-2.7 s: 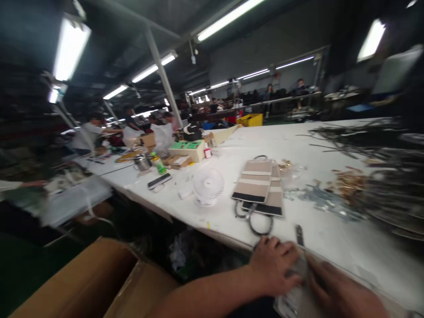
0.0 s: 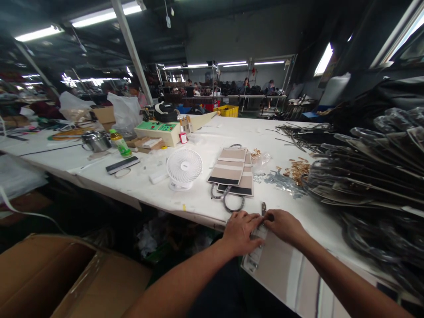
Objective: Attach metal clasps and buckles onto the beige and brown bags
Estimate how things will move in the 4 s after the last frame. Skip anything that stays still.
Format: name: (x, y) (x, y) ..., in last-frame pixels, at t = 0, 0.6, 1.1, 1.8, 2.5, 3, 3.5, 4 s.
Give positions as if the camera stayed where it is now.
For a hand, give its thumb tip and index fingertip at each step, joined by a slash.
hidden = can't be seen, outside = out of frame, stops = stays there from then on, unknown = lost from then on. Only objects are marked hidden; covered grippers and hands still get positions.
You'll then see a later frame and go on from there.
dark metal hand tool: (270, 217) (277, 225) (276, 226) (276, 226) (278, 225) (277, 224) (279, 224) hidden
left hand: (266, 244)/(264, 218) (266, 244)/(264, 220) (266, 238)/(265, 220) (266, 222)/(265, 221) stops

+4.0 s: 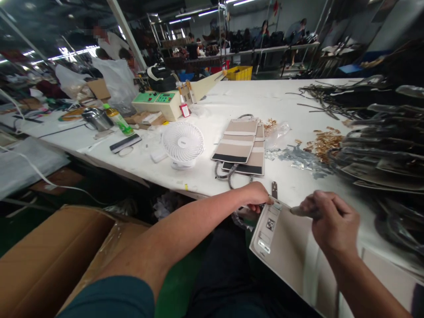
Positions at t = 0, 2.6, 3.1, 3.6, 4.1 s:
dark metal hand tool: hidden (282, 201) (294, 195) (320, 221) (349, 250)

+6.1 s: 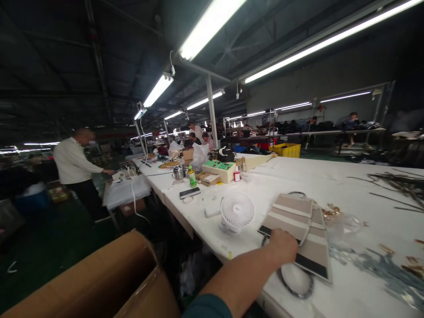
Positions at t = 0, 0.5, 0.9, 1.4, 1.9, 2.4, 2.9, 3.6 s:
beige and brown bag panel with handles: (288, 217) (315, 248) outside outside outside outside outside outside

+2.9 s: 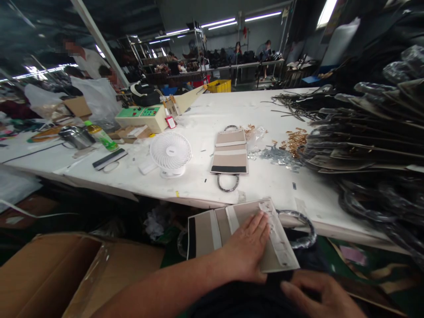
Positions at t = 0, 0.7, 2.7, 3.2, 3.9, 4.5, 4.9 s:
beige and brown bag panel with handles: (238, 238) (244, 238) (229, 228) (238, 233) stops
dark metal hand tool: (286, 246) (282, 208) hidden (299, 185) (296, 212) (289, 210) (275, 198)
small silver clasp plate: hidden hidden hidden (291, 182) (266, 198) stops
left hand: (268, 280)/(270, 224) (247, 213)/(241, 204) (263, 221)/(263, 204) (261, 217)/(262, 201) (263, 215)/(262, 200) (264, 209)/(261, 197) (264, 203)/(266, 201)

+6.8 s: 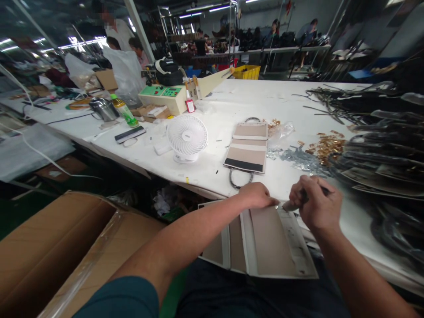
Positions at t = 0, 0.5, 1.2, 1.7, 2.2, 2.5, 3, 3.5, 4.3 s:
beige and brown bag panel with handles: (252, 238) (254, 239) (254, 241) (255, 240) (252, 241) (251, 237) (249, 236) (246, 231) (245, 233)
dark metal hand tool: (299, 201) (303, 193) (283, 188) (295, 187) (294, 194) (294, 198) (298, 198) (320, 204) (275, 155)
left hand: (281, 204)/(266, 205) (281, 202)/(268, 204) (281, 200)/(267, 205) (275, 204)/(270, 206) (275, 204)/(270, 204) (274, 203)/(270, 204) (299, 289)/(292, 236) (283, 277)/(294, 238) (281, 248)/(288, 237)
right hand: (302, 175)/(310, 197) (296, 174)/(305, 195) (265, 183)/(276, 198) (292, 170)/(302, 190) unknown

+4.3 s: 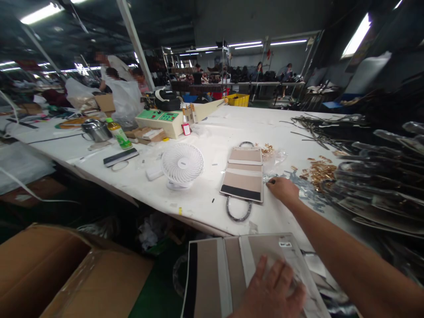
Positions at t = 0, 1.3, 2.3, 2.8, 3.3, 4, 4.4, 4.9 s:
beige and brown bag panel with handles: (248, 281) (252, 280) (253, 283) (253, 283) (257, 282) (254, 280) (257, 281) (259, 277)
dark metal hand tool: (273, 182) (317, 272) (315, 273) (330, 276) (337, 275) (322, 289) (350, 301) (381, 305)
small silver clasp plate: (268, 184) (298, 273) (299, 279) (301, 280) (301, 279) (302, 280) (303, 280) (301, 274)
left hand: (293, 303)/(299, 287) outside/(311, 296) outside/(307, 290) outside/(308, 292) outside/(309, 291) outside/(303, 289) outside/(309, 289) outside/(308, 287)
right hand: (267, 184)/(269, 184) (305, 276)/(297, 269) (305, 279)/(300, 275) (310, 275)/(307, 266) (361, 251)/(364, 267) (300, 264)/(313, 295) (357, 267)/(373, 304) (401, 275)/(411, 310)

